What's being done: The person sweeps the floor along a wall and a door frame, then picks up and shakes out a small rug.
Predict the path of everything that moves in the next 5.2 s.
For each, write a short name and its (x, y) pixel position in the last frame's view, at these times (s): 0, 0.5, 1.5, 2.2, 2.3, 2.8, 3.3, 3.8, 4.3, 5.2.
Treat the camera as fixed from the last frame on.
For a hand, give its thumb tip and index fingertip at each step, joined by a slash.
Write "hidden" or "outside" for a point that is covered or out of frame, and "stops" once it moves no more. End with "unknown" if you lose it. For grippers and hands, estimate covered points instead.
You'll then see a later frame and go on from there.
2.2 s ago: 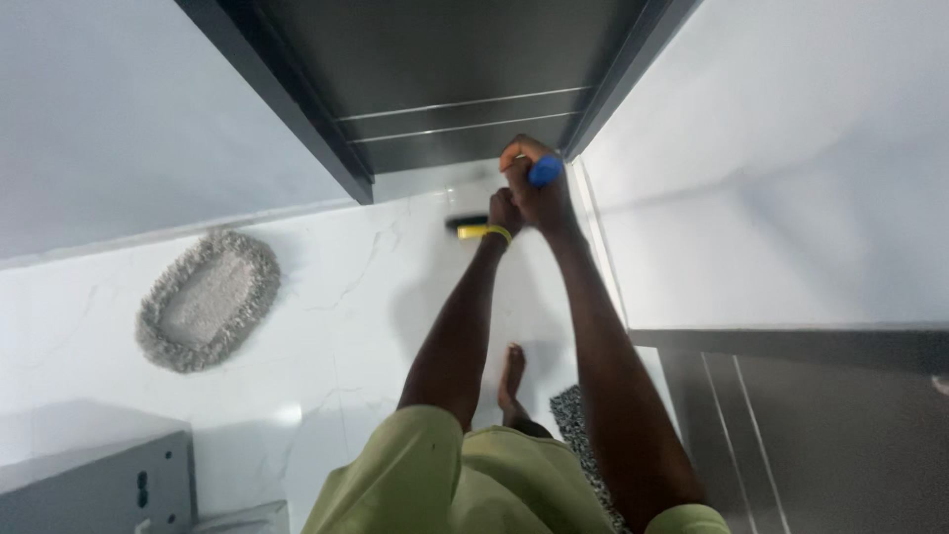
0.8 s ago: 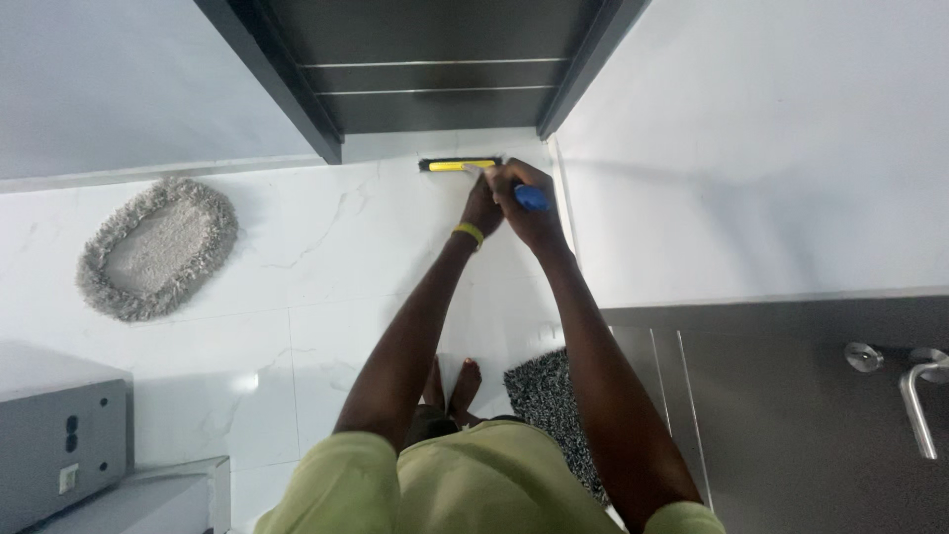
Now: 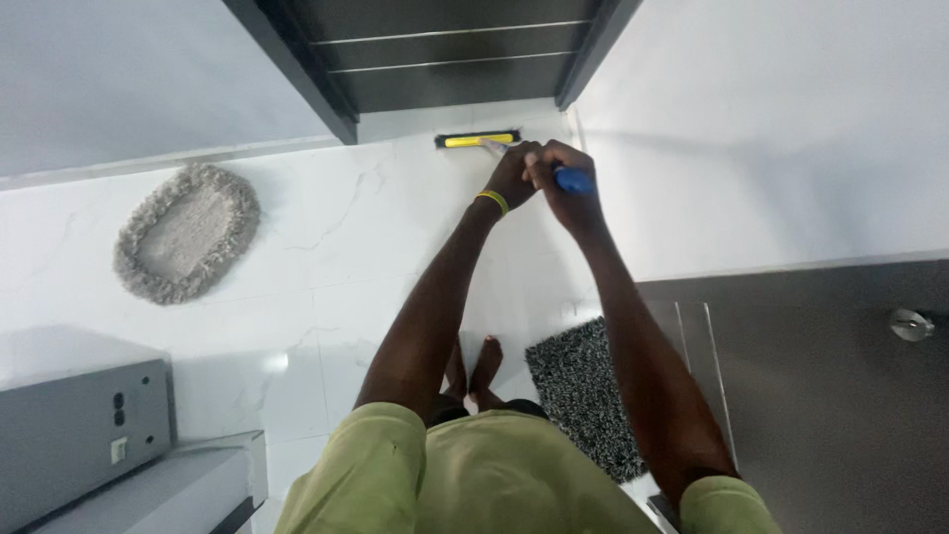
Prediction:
broom with yellow and black head and blue handle tip: (477, 141) (481, 156) (468, 150) (450, 202) (450, 199) (437, 222) (401, 192) (358, 186) (378, 191) (439, 222)
left hand: (545, 170)/(537, 169) (543, 163)/(534, 162) (547, 163)/(537, 167) (534, 167)/(524, 176) (533, 163)/(523, 170) (514, 180)/(505, 181) (475, 182)/(468, 182) (448, 178)/(445, 182) (483, 161)/(475, 164) (532, 210)/(524, 206)
right hand: (532, 158)/(536, 177) (528, 143)/(537, 165) (532, 123)/(530, 145) (514, 133)/(520, 153) (518, 132)/(522, 154) (490, 152)/(498, 172) (429, 174)/(440, 191) (398, 174)/(403, 187) (451, 148)/(452, 160) (506, 187)/(508, 209)

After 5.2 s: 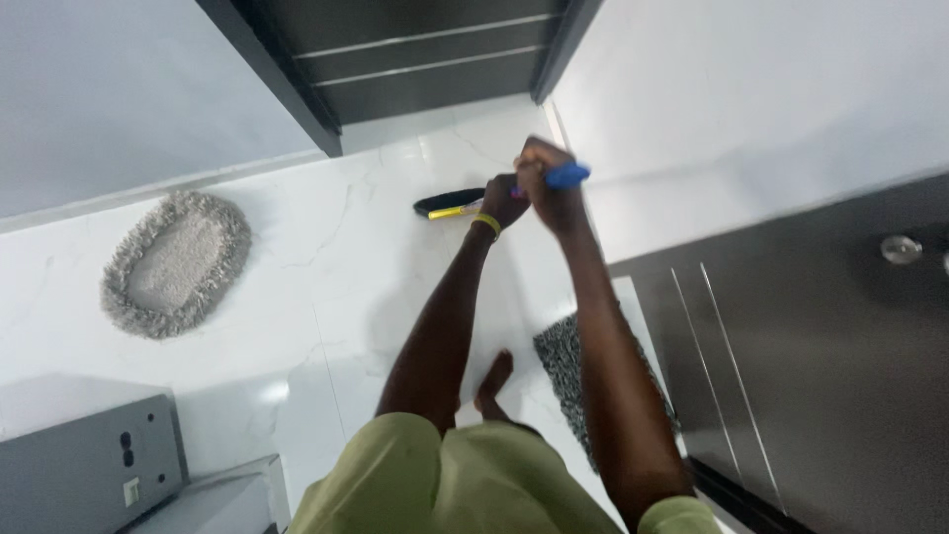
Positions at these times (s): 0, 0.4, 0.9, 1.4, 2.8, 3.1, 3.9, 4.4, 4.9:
broom with yellow and black head and blue handle tip: (452, 208) (493, 170) (536, 174) (542, 194) (577, 223) (563, 241) (571, 256) stops
left hand: (536, 192)/(527, 189) (563, 164)/(559, 160) (621, 157)/(612, 153) (637, 168)/(627, 158) (644, 233)/(635, 229) (636, 244)/(628, 235) (641, 268)/(638, 251) (635, 274)/(636, 259) (636, 274)/(633, 256)
right hand: (524, 159)/(527, 180) (568, 144)/(568, 154) (659, 115)/(662, 128) (673, 119)/(670, 132) (671, 213)/(671, 237) (660, 218)/(662, 237) (672, 250)/(675, 268) (661, 258)/(665, 274) (662, 265)/(662, 267)

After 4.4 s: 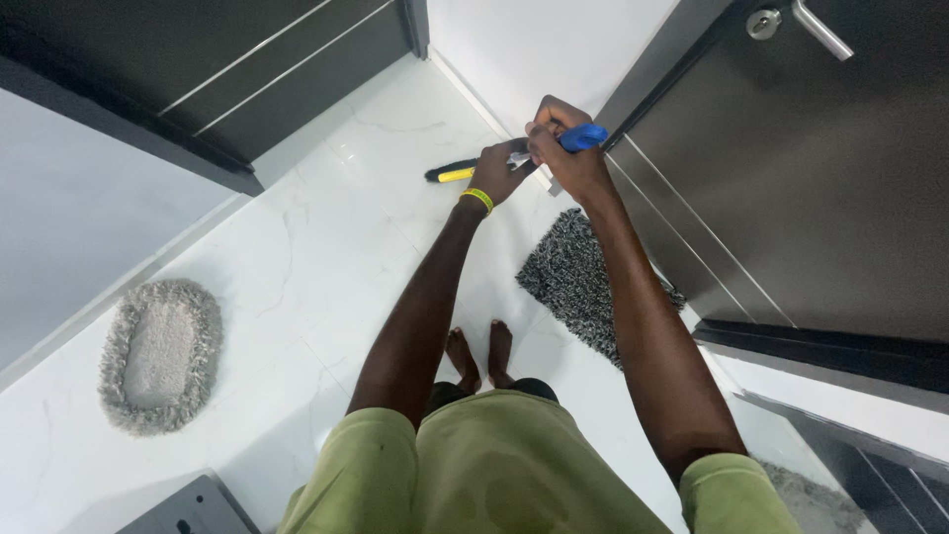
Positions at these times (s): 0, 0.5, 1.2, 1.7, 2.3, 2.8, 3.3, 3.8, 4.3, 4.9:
broom with yellow and black head and blue handle tip: (458, 174) (459, 169) (460, 173) (465, 179) (454, 193) (482, 173) (491, 179) (459, 210) (479, 216) (405, 263)
left hand: (538, 161)/(535, 148) (539, 161)/(531, 146) (539, 145)/(534, 143) (526, 151)/(521, 146) (510, 177)/(508, 169) (540, 171)/(541, 158) (558, 157)/(551, 157) (543, 152)/(532, 151) (511, 163)/(504, 158) (485, 175)/(474, 175)
right hand: (529, 127)/(539, 141) (522, 130)/(524, 133) (524, 107)/(523, 123) (513, 133)/(510, 142) (480, 171)/(478, 176) (504, 184)/(500, 186) (546, 142)/(537, 153) (536, 116)/(532, 133) (483, 140)/(480, 155) (451, 146)/(454, 167)

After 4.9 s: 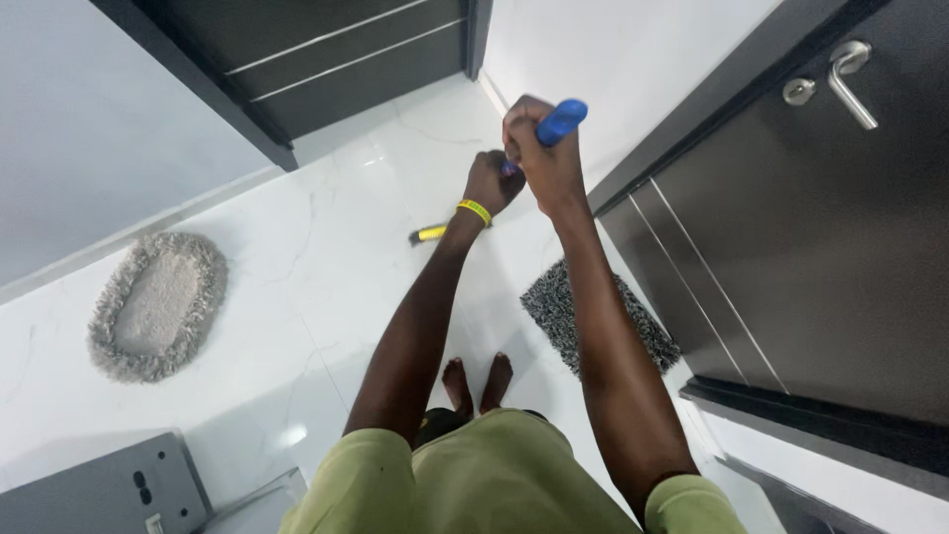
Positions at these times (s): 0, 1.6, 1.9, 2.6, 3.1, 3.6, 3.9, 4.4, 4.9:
broom with yellow and black head and blue handle tip: (434, 233) (365, 237) (331, 237) (280, 244) (263, 274) (284, 263) (196, 276) (189, 338) (191, 381)
left hand: (522, 172)/(511, 171) (426, 189)/(418, 174) (397, 168)/(386, 163) (352, 180)/(347, 180) (319, 173)/(308, 177) (288, 201)/(289, 206) (256, 204)/(244, 201) (215, 216)/(212, 229) (195, 247)/(198, 256)
right hand: (511, 122)/(509, 141) (383, 177)/(382, 189) (340, 146)/(341, 161) (290, 169)/(292, 182) (223, 165)/(225, 177) (178, 204)/(194, 214) (143, 231)/(156, 237) (68, 235)/(92, 251) (49, 268)/(73, 280)

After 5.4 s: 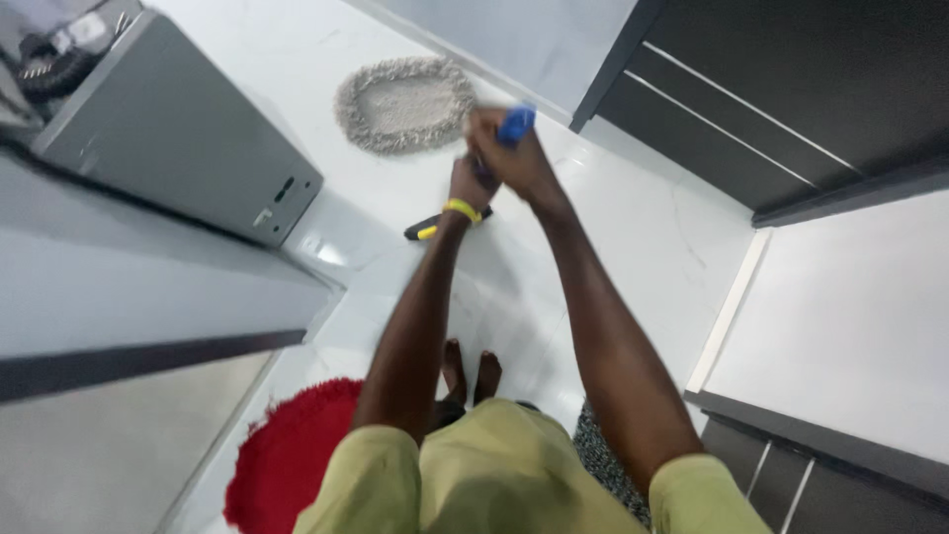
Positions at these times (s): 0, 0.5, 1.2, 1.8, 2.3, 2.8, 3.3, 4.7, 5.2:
broom with yellow and black head and blue handle tip: (430, 228) (407, 235) (374, 273) (367, 300) (420, 283) (465, 221) (509, 210) (596, 317) (640, 304)
left hand: (500, 165)/(496, 161) (474, 177)/(462, 178) (429, 181)/(421, 188) (429, 201)/(423, 198) (488, 208)/(479, 201) (537, 206)/(536, 199) (587, 195)/(577, 192) (672, 301)/(666, 286) (687, 319)/(686, 306)
right hand: (468, 118)/(482, 141) (436, 153)/(447, 171) (373, 157)/(382, 171) (383, 190)/(396, 206) (447, 207)/(454, 222) (524, 200)/(523, 212) (591, 179)/(585, 195) (712, 302)/(703, 313) (721, 327)/(714, 334)

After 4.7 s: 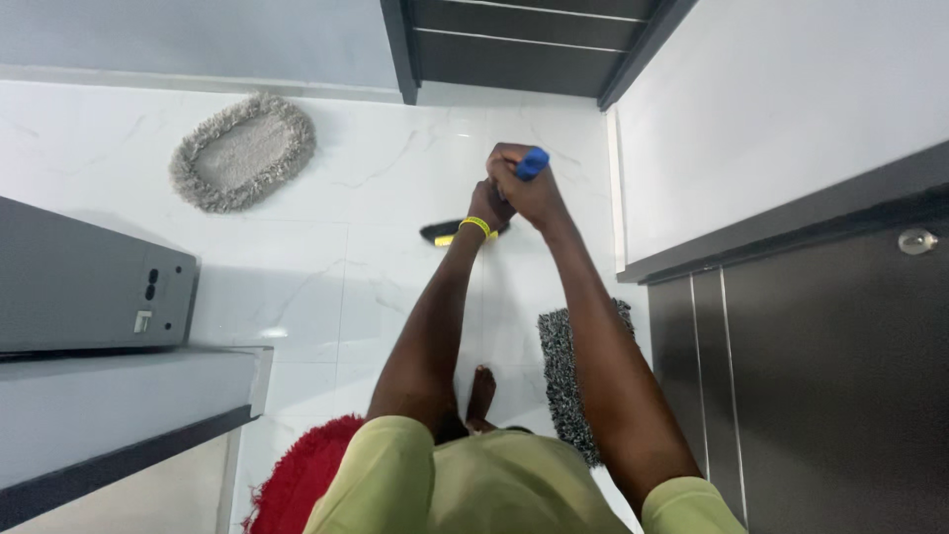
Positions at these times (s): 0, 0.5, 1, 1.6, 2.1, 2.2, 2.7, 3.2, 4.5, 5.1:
broom with yellow and black head and blue handle tip: (448, 236) (481, 207) (506, 190) (532, 190) (571, 220) (588, 205) (606, 243) (607, 263) (545, 255) (506, 275)
left hand: (521, 196)/(511, 187) (543, 205)/(538, 195) (568, 196)/(565, 192) (608, 203)/(604, 195) (656, 201)/(649, 188) (648, 218)/(647, 204) (694, 220)/(681, 217) (713, 229)/(701, 224) (650, 205)/(633, 199) (599, 207)/(582, 201)
right hand: (494, 161)/(493, 175) (523, 182)/(522, 190) (568, 166)/(561, 171) (605, 178)/(603, 180) (697, 165)/(689, 176) (665, 189)/(662, 189) (749, 181)/(741, 190) (771, 187)/(766, 195) (693, 164)/(682, 181) (631, 166)/(624, 189)

